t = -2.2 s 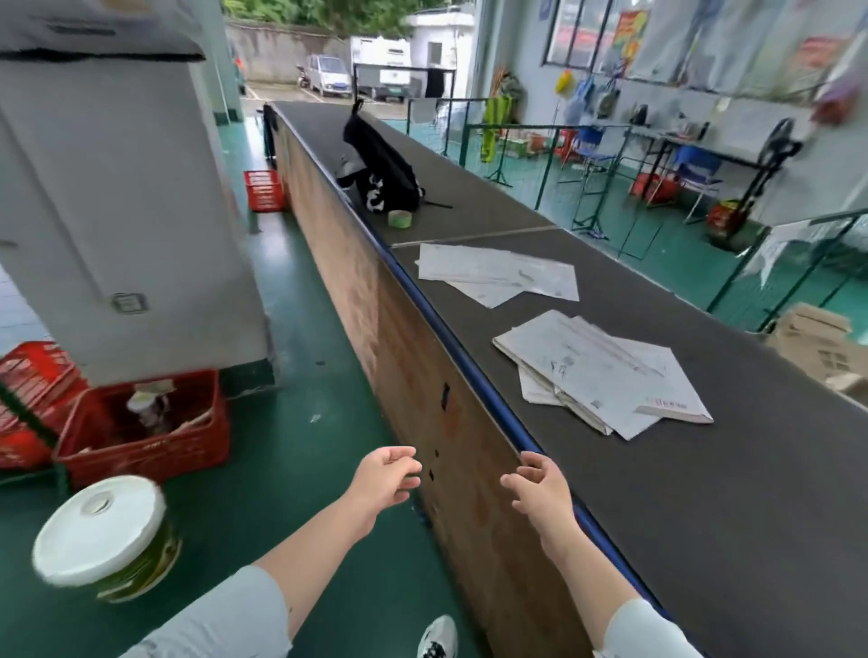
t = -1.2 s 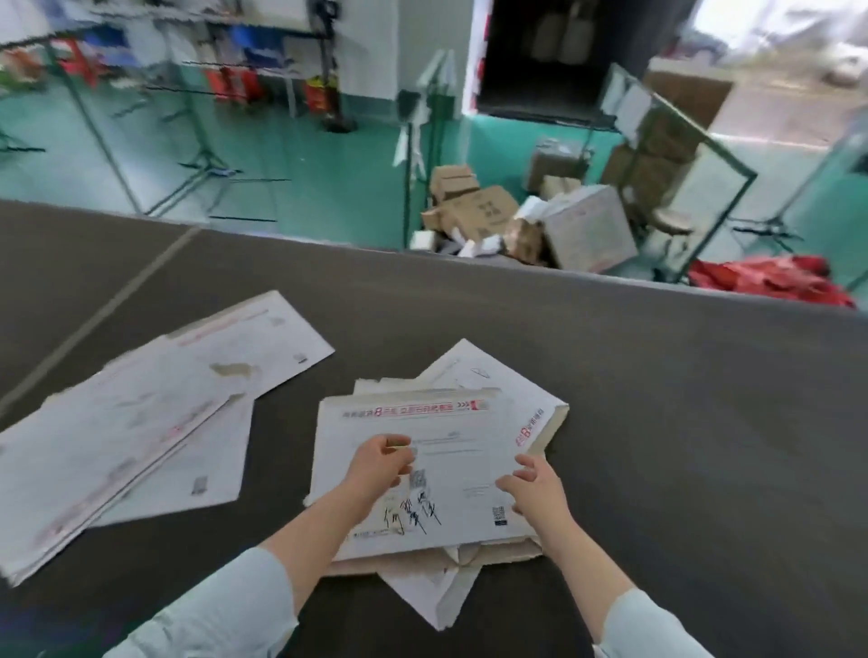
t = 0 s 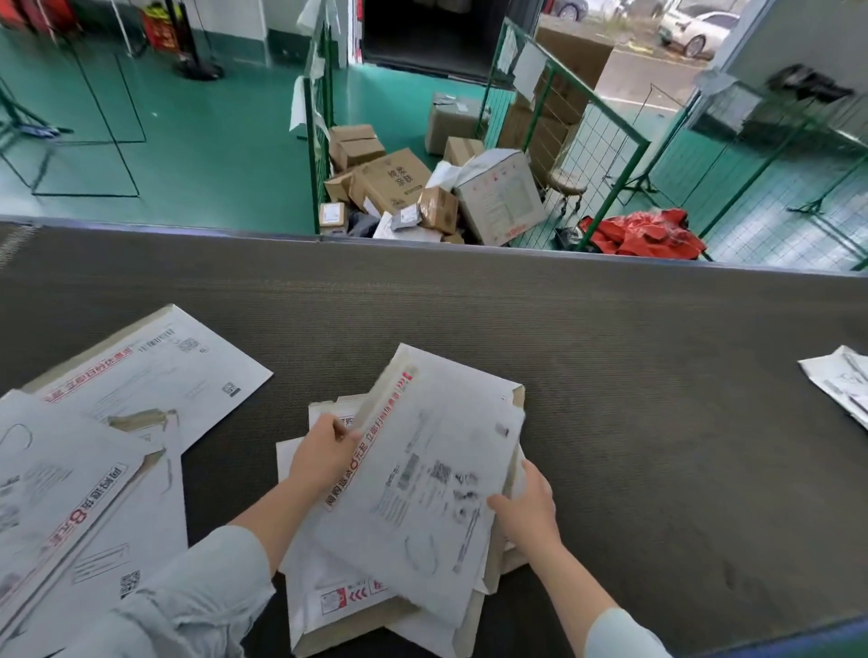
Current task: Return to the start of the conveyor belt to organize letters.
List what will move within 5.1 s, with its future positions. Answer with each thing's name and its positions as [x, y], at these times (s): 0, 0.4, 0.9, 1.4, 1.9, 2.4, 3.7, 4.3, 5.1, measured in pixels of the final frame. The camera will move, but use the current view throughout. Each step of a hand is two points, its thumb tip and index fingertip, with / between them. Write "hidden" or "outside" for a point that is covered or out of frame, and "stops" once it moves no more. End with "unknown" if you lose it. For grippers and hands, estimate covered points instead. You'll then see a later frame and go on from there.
white envelope marked C with handwriting: [423, 475] [439, 450] [425, 479] [429, 519] [435, 502] [434, 507] [432, 520] [422, 476] [426, 500]
stack of white envelopes: [407, 509] [413, 499] [412, 502] [415, 520] [422, 511] [426, 514] [423, 524] [415, 504] [424, 527]
left hand: [358, 429]/[345, 439] [383, 441]/[375, 433] [369, 444]/[360, 434] [375, 471]/[370, 462] [388, 421]/[386, 404] [396, 423]/[373, 408] [387, 460]/[368, 448] [356, 464]/[355, 471] [363, 502]/[369, 480]
right hand: [493, 498]/[510, 462] [495, 480]/[510, 475] [497, 483]/[521, 471] [497, 484]/[538, 468] [472, 487]/[491, 450] [466, 487]/[483, 438] [459, 489]/[490, 452] [469, 483]/[527, 453] [497, 524]/[502, 507]

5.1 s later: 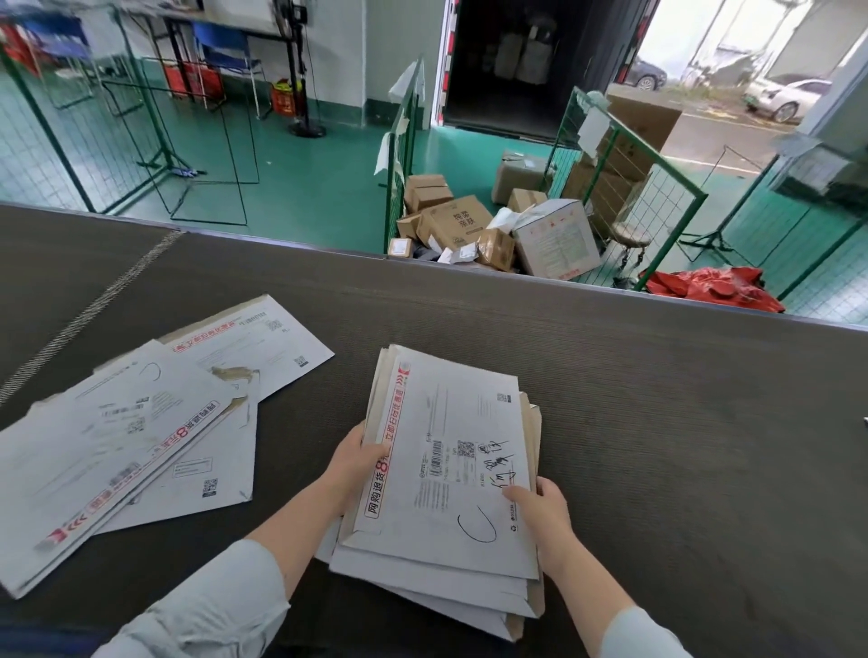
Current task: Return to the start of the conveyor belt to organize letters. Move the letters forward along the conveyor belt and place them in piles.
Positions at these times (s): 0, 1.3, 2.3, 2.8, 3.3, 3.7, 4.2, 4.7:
white envelope marked C with handwriting: [445, 461] [827, 595] outside outside outside outside outside outside
stack of white envelopes: [441, 486] outside outside outside outside outside outside outside
left hand: [392, 447]/[399, 430] [848, 594]/[833, 597] outside outside outside outside outside outside
right hand: [505, 493]/[512, 483] outside outside outside outside outside outside outside

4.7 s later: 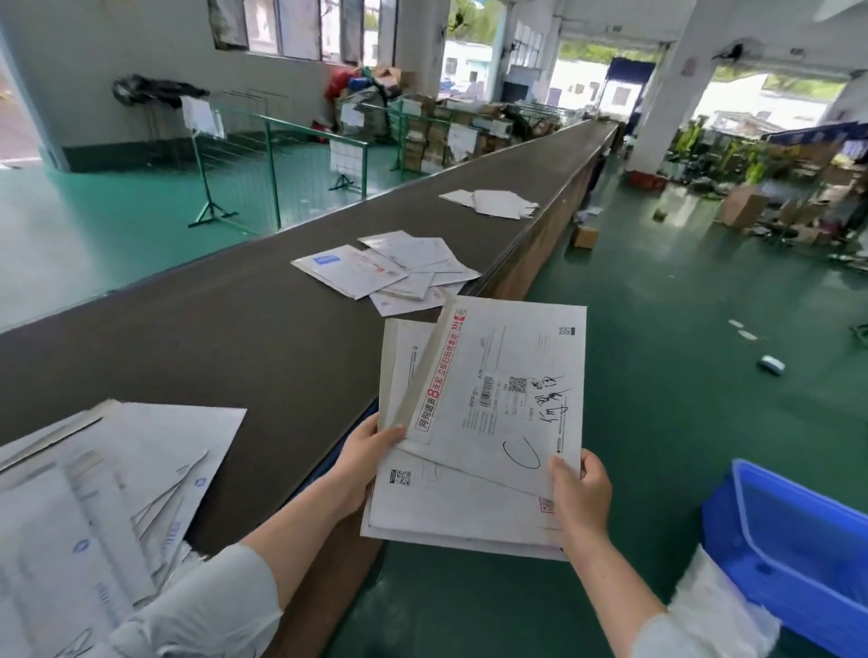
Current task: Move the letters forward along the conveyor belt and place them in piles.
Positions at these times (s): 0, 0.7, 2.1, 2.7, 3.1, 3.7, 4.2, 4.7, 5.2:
white envelope marked C with handwriting: [499, 393] [475, 277] [410, 266] [410, 266] hidden hidden hidden hidden hidden
stack of white envelopes: [468, 441] [469, 295] [378, 261] [378, 303] [364, 399] outside hidden hidden hidden
white envelope marked B: hidden hidden [403, 241] [398, 280] [354, 370] outside hidden hidden hidden
left hand: [407, 428]/[405, 418] [431, 269]/[438, 278] [361, 266]/[363, 270] [355, 329]/[352, 333] [337, 477]/[324, 488] outside unknown
right hand: [557, 464]/[554, 450] [520, 281]/[518, 275] [398, 268]/[387, 265] [378, 299]/[372, 294] [322, 380]/[318, 380] outside unknown

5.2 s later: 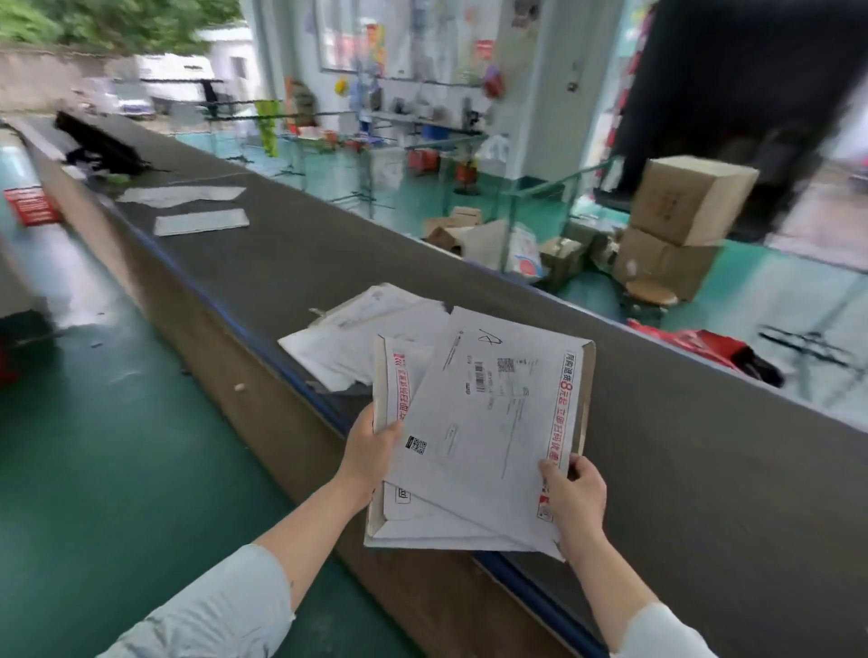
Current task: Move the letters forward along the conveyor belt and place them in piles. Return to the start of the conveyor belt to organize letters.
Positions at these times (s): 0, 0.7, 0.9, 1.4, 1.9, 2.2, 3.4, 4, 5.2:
stack of white envelopes: [468, 442] outside outside outside [822, 651] outside outside hidden hidden
white envelope marked B: [491, 427] outside outside outside outside outside hidden hidden hidden
left hand: [403, 419]/[409, 401] [834, 626]/[840, 600] outside [847, 548]/[844, 520] [739, 527]/[725, 490] [761, 542]/[759, 500] [696, 565]/[679, 542] [208, 503]/[206, 491] outside
right hand: [545, 456]/[547, 456] outside outside outside outside outside [808, 621]/[817, 586] [303, 487]/[323, 457] [66, 308]/[81, 303]

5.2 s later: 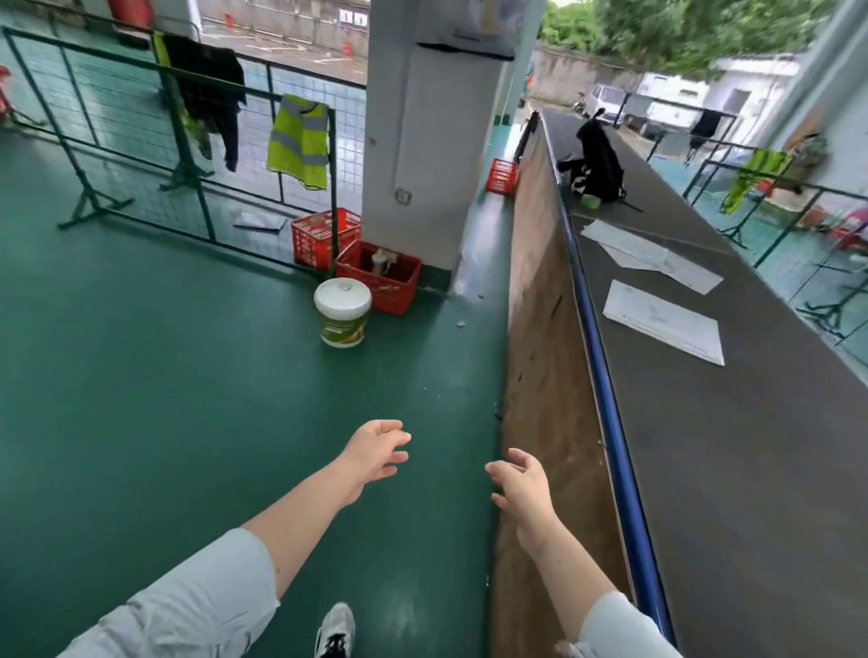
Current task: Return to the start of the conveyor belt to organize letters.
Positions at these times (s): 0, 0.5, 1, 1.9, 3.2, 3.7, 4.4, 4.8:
white envelope marked D: [665, 322] [665, 322] [665, 322] [649, 331] [660, 284] [627, 256] [611, 252] [621, 258]
left hand: [406, 435]/[404, 425] [483, 313]/[482, 312] [565, 252]/[565, 252] [629, 283]/[636, 288] [640, 241]/[648, 241] [619, 225]/[624, 226] [612, 226]/[615, 231] [634, 225]/[641, 231]
right hand: [488, 468]/[506, 452] [533, 342]/[548, 343] [601, 281]/[613, 285] [618, 309]/[643, 319] [659, 281]/[659, 285] [622, 248]/[625, 249] [614, 235]/[616, 237] [610, 238]/[608, 239]

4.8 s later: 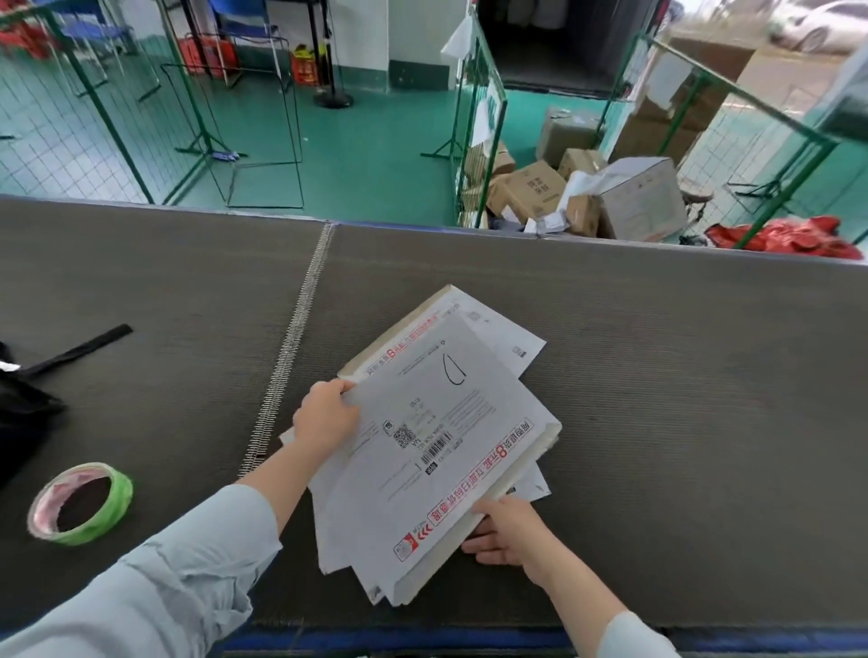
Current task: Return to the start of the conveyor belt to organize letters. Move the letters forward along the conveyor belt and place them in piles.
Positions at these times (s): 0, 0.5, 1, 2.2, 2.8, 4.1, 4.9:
white envelope marked D: [437, 454] [431, 467] [427, 482] [430, 365] [439, 317] outside outside
pile of white envelopes with torn flap: [431, 414] [435, 422] [433, 425] [443, 387] [461, 332] outside outside
left hand: [349, 402]/[358, 387] [377, 407]/[367, 388] [380, 418]/[353, 412] [390, 360]/[376, 349] [387, 350]/[371, 325] [844, 492]/[816, 480] outside
right hand: [474, 503]/[469, 509] [491, 515]/[487, 540] [491, 522]/[488, 541] [494, 380]/[492, 378] [503, 354]/[495, 337] outside outside

